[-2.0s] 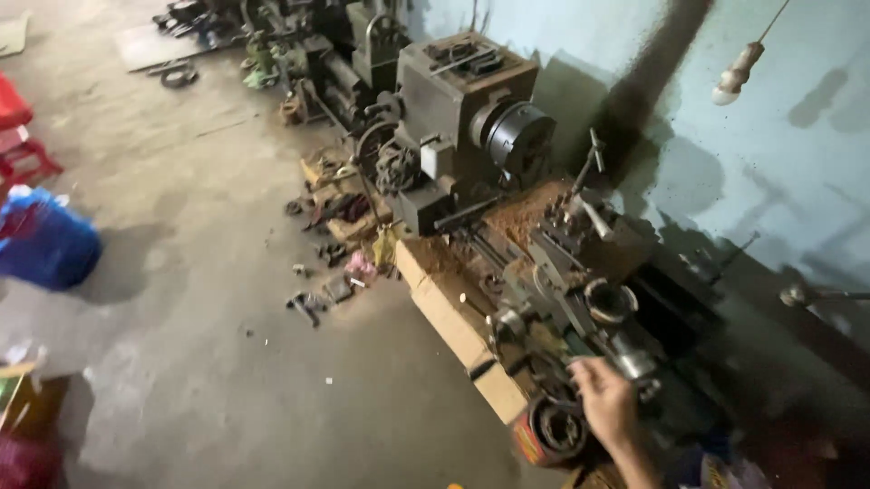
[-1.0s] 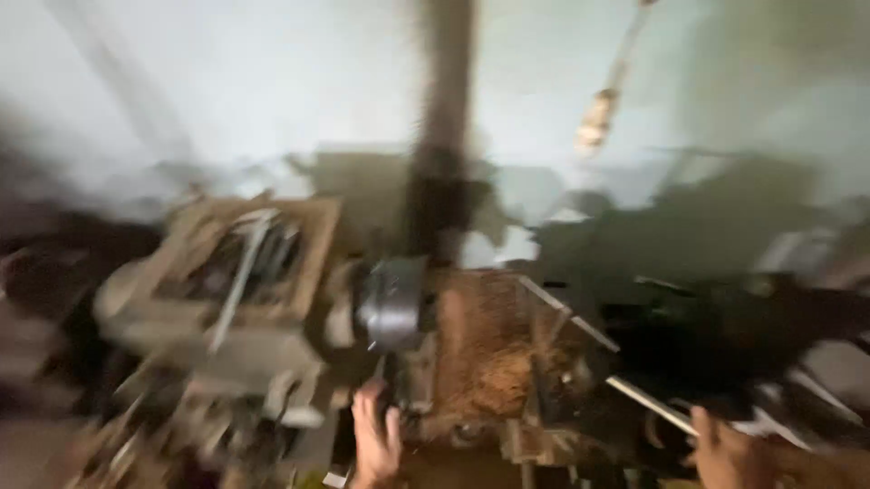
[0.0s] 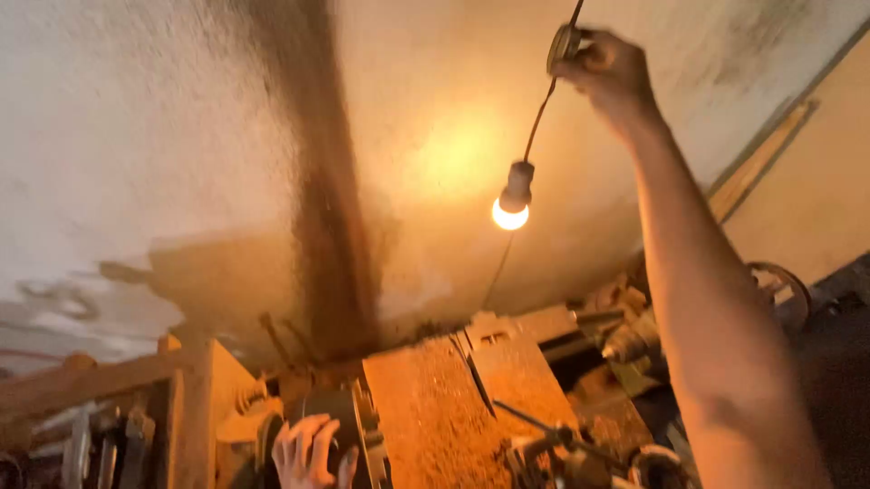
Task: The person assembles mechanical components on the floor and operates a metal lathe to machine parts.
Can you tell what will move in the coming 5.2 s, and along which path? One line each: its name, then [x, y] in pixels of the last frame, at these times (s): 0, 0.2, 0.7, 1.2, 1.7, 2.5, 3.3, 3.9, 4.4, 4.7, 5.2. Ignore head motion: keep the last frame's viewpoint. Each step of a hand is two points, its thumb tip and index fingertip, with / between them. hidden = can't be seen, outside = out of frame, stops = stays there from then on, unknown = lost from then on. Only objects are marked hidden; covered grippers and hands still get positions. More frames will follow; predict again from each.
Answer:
dark round metal hub: [324, 437] [302, 459] outside outside outside outside outside [637, 473] [662, 459] stops
notched metal ring housing: [658, 470] [658, 470] [658, 470] [636, 451] outside [636, 463] [648, 471] hidden hidden hidden hidden
left hand: [356, 444]/[335, 421] [353, 429]/[335, 405] outside outside outside outside outside outside outside outside outside
right hand: [558, 68]/[567, 35] [621, 82]/[622, 79] [740, 454]/[760, 413] outside/[611, 419] outside outside/[625, 426] outside/[717, 474] outside/[622, 438] outside [507, 475]/[539, 438] unknown

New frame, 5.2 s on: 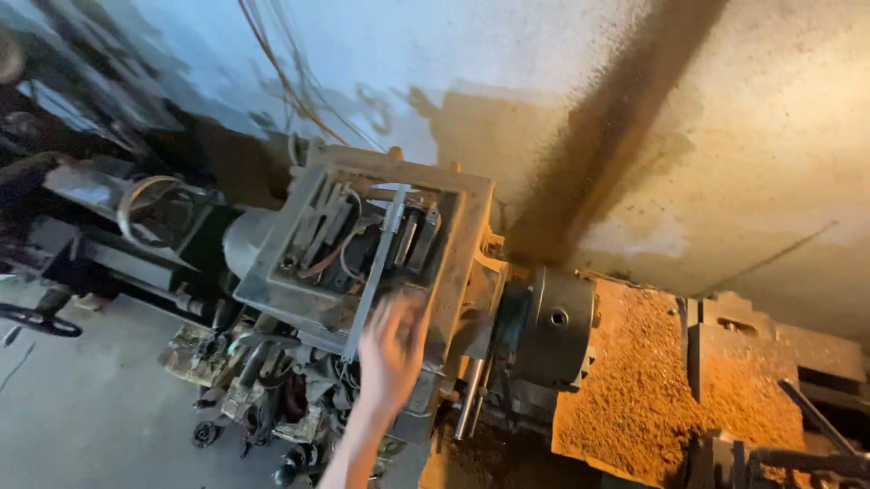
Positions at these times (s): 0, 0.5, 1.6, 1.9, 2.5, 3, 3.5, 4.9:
T-handle socket wrench: [832, 448] [832, 448] [832, 448] [832, 448] [832, 448] outside outside outside
lathe cutting tool: [424, 242] [449, 218] [558, 476] [632, 437] [727, 453] [715, 450] [718, 449] [721, 445]
left hand: [424, 316]/[426, 299] [455, 230]/[438, 243] [540, 476]/[547, 476] [623, 442]/[625, 448] [705, 453]/[714, 441] [698, 432]/[695, 443] [702, 433]/[699, 449] [694, 433]/[698, 447]

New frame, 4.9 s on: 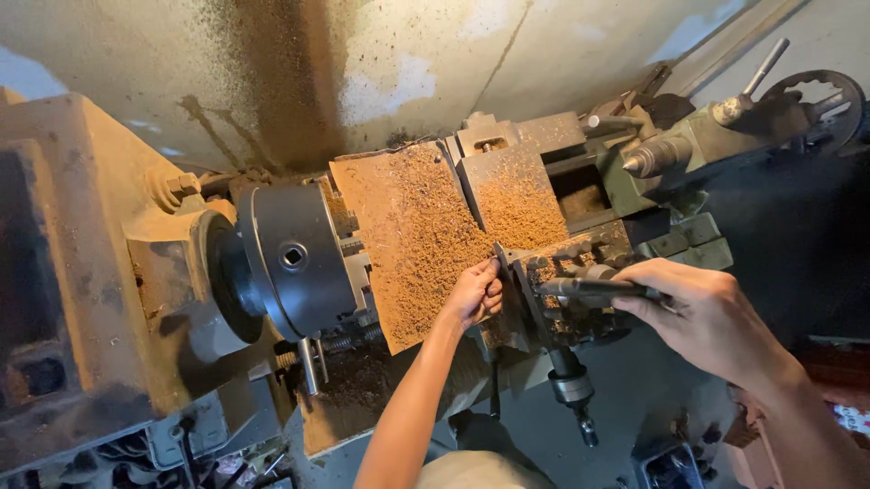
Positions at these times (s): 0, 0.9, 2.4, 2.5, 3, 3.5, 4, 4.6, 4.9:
T-handle socket wrench: [618, 288] [604, 285] [553, 260] [526, 253] [519, 247] [623, 261] [569, 230] [564, 222] [599, 250]
left hand: [494, 260]/[501, 270] [491, 259]/[496, 269] [416, 382]/[432, 373] [413, 385]/[428, 376] [382, 396]/[396, 385] [395, 393]/[408, 382] [557, 211]/[531, 172] [533, 163]/[541, 137] [515, 232]/[533, 204]
right hand: [626, 310]/[618, 287] [520, 390]/[516, 360] [526, 263]/[539, 264] [512, 258]/[522, 263] [505, 252]/[520, 255] [619, 280]/[612, 251] [549, 245]/[561, 222] [538, 227]/[561, 220] [581, 266]/[589, 243]

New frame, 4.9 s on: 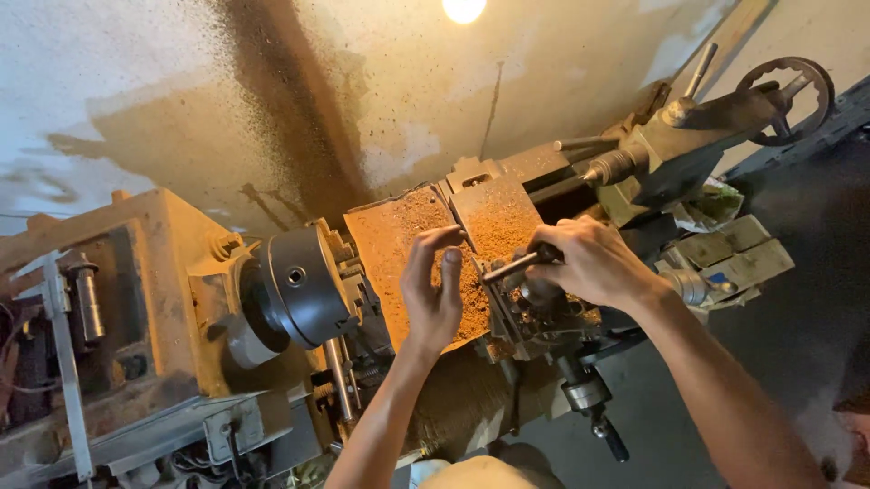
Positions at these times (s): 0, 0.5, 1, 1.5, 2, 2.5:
T-handle socket wrench: [538, 255] [521, 267] [554, 277] [403, 477] hidden hidden
left hand: [449, 246]/[460, 223] [491, 217]/[493, 199] [576, 287]/[533, 272] [407, 478]/[417, 463] [392, 376]/[399, 384] [389, 391]/[369, 398]
right hand: [530, 272]/[536, 252] [508, 285]/[527, 265] [581, 301]/[610, 259] [687, 304]/[693, 294] [719, 301]/[724, 295] [777, 294]/[778, 294]

